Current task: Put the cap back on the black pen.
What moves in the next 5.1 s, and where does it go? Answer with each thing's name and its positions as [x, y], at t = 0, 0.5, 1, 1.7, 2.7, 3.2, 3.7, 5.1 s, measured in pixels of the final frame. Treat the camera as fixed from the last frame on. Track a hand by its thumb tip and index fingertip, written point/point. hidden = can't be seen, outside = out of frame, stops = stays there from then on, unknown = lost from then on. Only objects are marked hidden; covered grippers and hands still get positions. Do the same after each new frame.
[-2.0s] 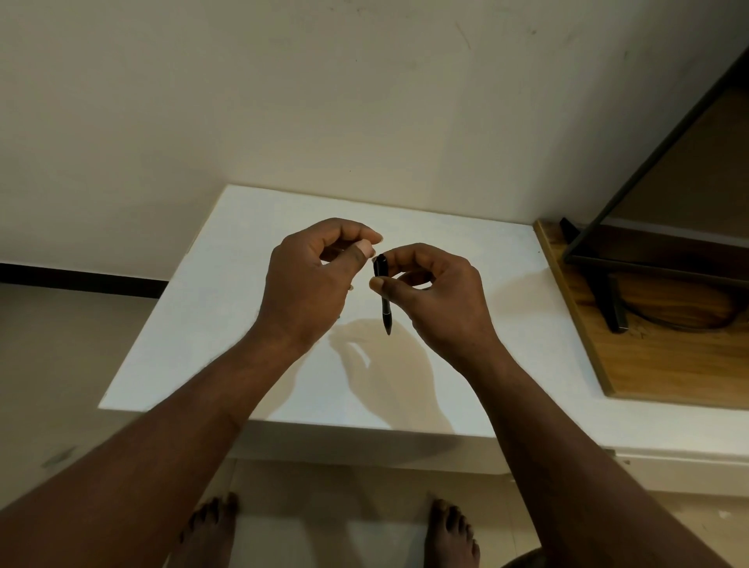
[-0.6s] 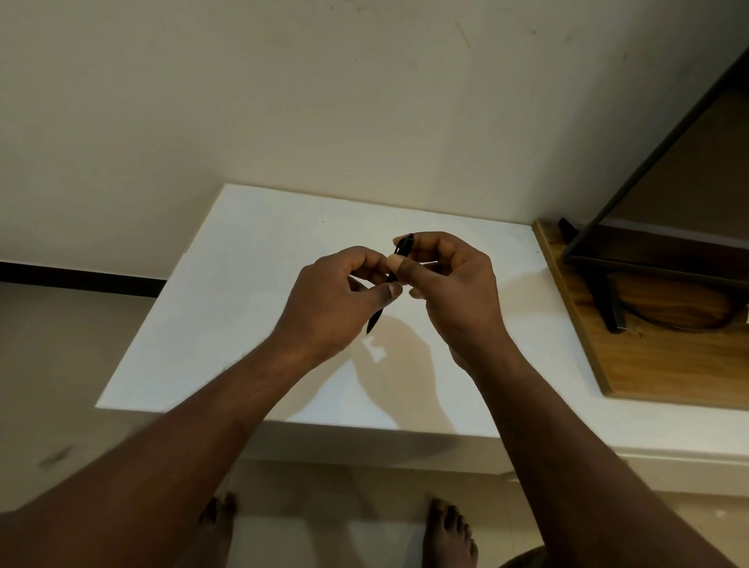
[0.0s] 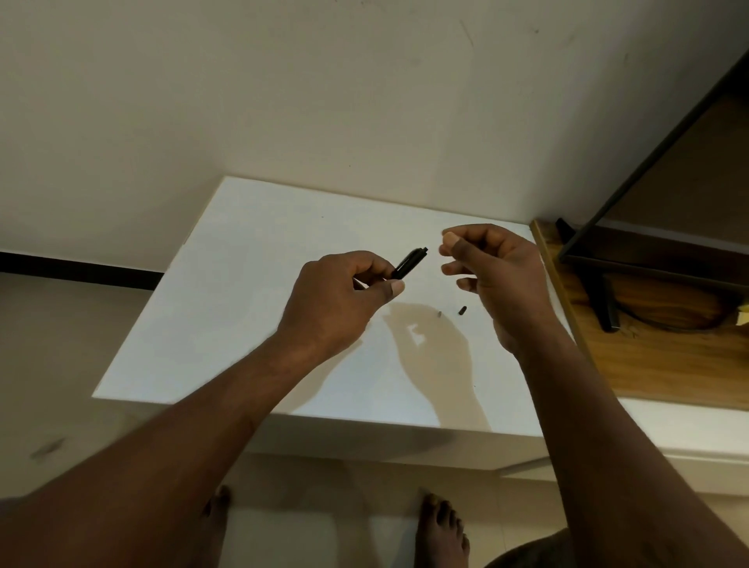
black pen: [390, 279] [385, 278] [382, 277] [382, 277] [376, 275] [374, 275] [372, 275] [365, 270]
tiny pale pen end plug: [439, 314] [439, 314] [438, 314] [412, 302] [420, 252] [419, 250] [419, 253] [413, 264]
left hand: [396, 279]/[393, 278] [388, 280]/[385, 278] [387, 278]/[382, 277] [388, 278]/[383, 278] [379, 276]/[378, 273] [380, 275]/[377, 272] [379, 276]/[377, 273] [372, 272]/[373, 270]
right hand: [455, 238]/[451, 238] [461, 298]/[463, 301] [452, 309]/[445, 311] [416, 298]/[423, 304] [426, 249]/[422, 252] [426, 250]/[422, 253] [424, 252]/[421, 256] [420, 260]/[416, 269]

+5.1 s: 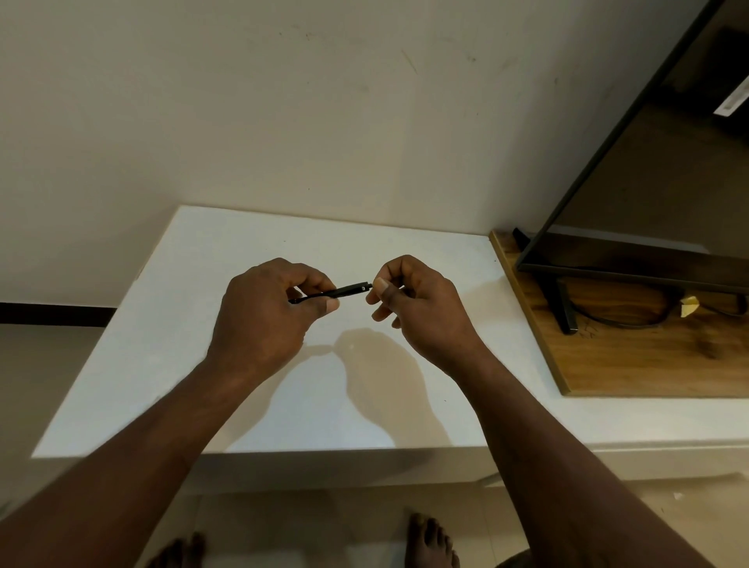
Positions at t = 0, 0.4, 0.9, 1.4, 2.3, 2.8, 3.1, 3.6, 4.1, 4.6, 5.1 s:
black pen: [326, 295] [326, 298] [326, 289] [327, 293] [333, 305] [335, 302] [337, 303] [337, 302] [339, 306] [332, 303] [331, 304]
small black pen cap: hidden hidden hidden hidden hidden hidden hidden hidden hidden [387, 302] [380, 281]
left hand: [334, 296]/[333, 294] [334, 300]/[335, 294] [331, 293]/[329, 288] [335, 296]/[333, 290] [343, 309]/[342, 303] [343, 303]/[342, 298] [345, 306]/[344, 300] [343, 303]/[340, 300] [342, 306]/[339, 306] [337, 303]/[333, 303] [336, 303]/[335, 303]
right hand: [381, 281]/[378, 289] [380, 286]/[377, 295] [384, 275]/[384, 283] [382, 281]/[383, 285] [386, 287]/[381, 304] [388, 282]/[386, 292] [385, 278]/[385, 303] [394, 255]/[390, 311] [429, 321]/[440, 308] [398, 300]/[392, 300] [392, 282]/[385, 276]

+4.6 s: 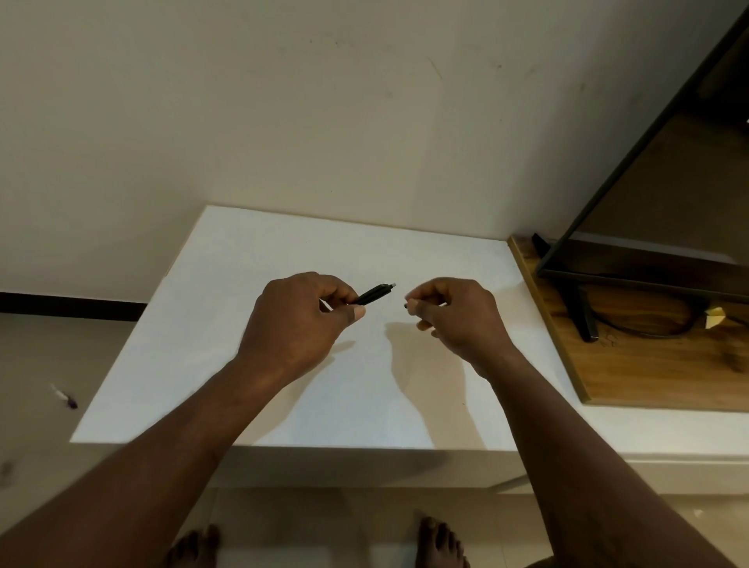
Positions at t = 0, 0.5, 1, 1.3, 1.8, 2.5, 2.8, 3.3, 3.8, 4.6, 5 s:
black pen: [353, 303] [353, 304] [351, 304] [352, 304] [352, 305] [351, 307] [352, 308] [352, 310] [360, 317] [360, 308] [359, 306]
small black pen cap: [406, 305] [401, 283] [395, 288] [394, 290] [393, 290] [393, 293] [392, 295] [391, 299] [399, 307] [398, 293] [398, 291]
left hand: [359, 304]/[355, 303] [357, 304]/[356, 304] [357, 306]/[355, 305] [357, 306]/[355, 305] [357, 306]/[354, 302] [356, 308]/[354, 305] [356, 309]/[355, 305] [356, 313]/[356, 309] [364, 320]/[363, 315] [363, 309]/[361, 305] [364, 307]/[361, 305]
right hand: [417, 303]/[411, 302] [413, 284]/[406, 278] [405, 287]/[399, 283] [402, 289]/[397, 284] [401, 289]/[396, 286] [401, 292]/[395, 293] [399, 291]/[395, 297] [397, 292]/[397, 303] [396, 288]/[404, 319] [396, 277]/[402, 301] [400, 285]/[401, 293]

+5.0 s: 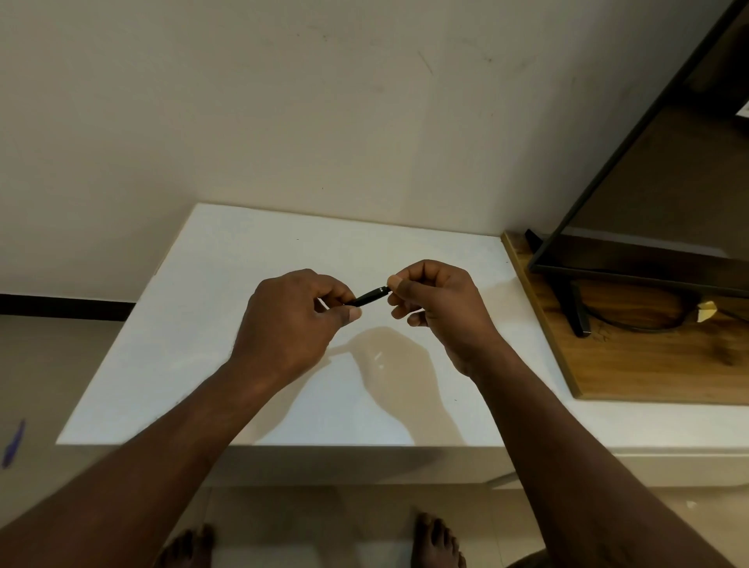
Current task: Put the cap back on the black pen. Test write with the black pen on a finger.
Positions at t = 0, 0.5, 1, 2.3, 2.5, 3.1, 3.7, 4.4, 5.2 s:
black pen: [351, 303] [356, 307] [355, 295] [427, 299] [429, 298] [436, 298] stops
small black pen cap: [390, 288] [394, 293] [390, 267] [456, 250] [462, 250] [473, 252] stops
left hand: [355, 305]/[352, 302] [359, 308]/[357, 304] [359, 296]/[355, 295] [388, 350]/[388, 350] [387, 351]/[387, 351] [387, 355]/[387, 352] [378, 368]/[371, 370] [370, 381]/[364, 381] [372, 383]/[363, 384]
right hand: [392, 282]/[393, 290] [390, 270]/[402, 302] [373, 277]/[368, 287] [457, 237]/[442, 291] [459, 239]/[446, 292] [466, 244]/[456, 290] stops

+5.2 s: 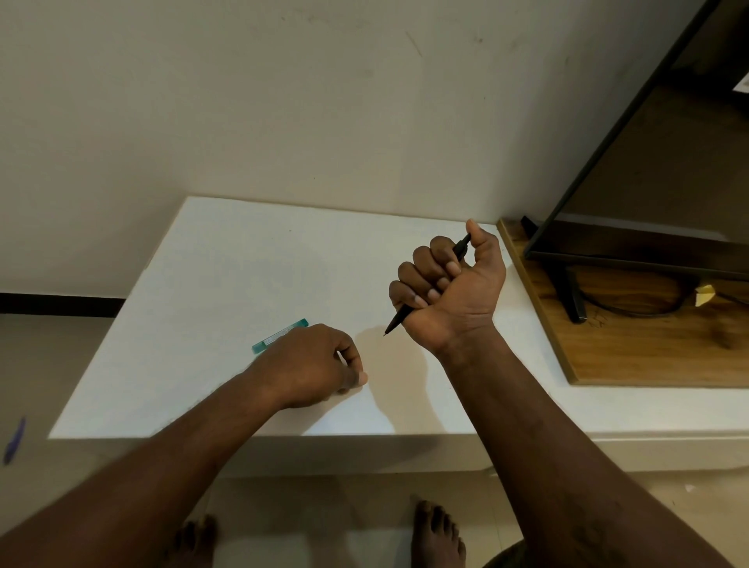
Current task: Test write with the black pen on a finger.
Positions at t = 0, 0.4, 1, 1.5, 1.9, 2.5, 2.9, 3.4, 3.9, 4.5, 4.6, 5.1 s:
left hand: [365, 372]/[356, 374] [363, 372]/[356, 371] [377, 347]/[375, 348] [377, 336]/[380, 334] [379, 337]/[381, 333] [378, 343]/[381, 335] [377, 343]/[381, 337] [365, 325]/[382, 339] [359, 293]/[381, 339] [356, 287]/[381, 339] stops

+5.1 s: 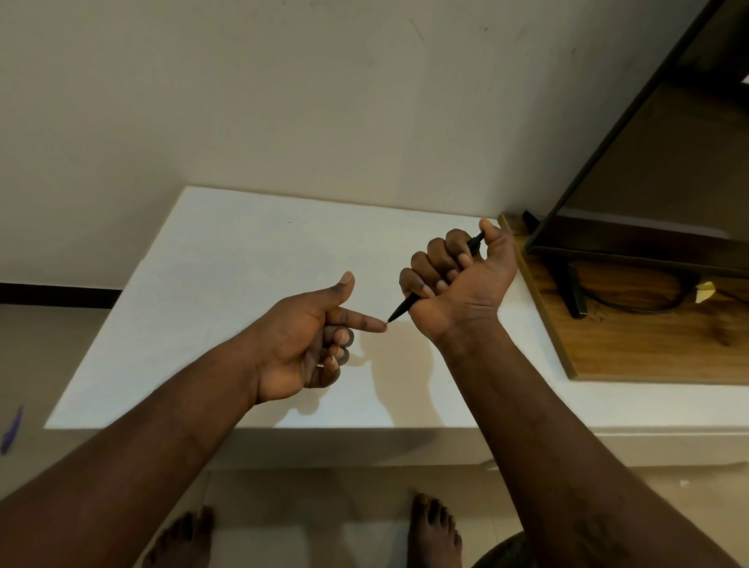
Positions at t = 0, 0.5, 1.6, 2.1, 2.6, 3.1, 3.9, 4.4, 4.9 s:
black pen: [435, 278] [435, 278] [418, 277] stops
small black pen cap: [481, 235] [479, 238] [449, 228] [449, 231] [449, 233] [449, 233] [457, 234] stops
right hand: [469, 229]/[461, 267] [468, 231]/[460, 268] [443, 218]/[435, 270] [444, 215]/[436, 273] [440, 218]/[438, 273] [441, 217]/[437, 271] [447, 223]/[442, 272] stops

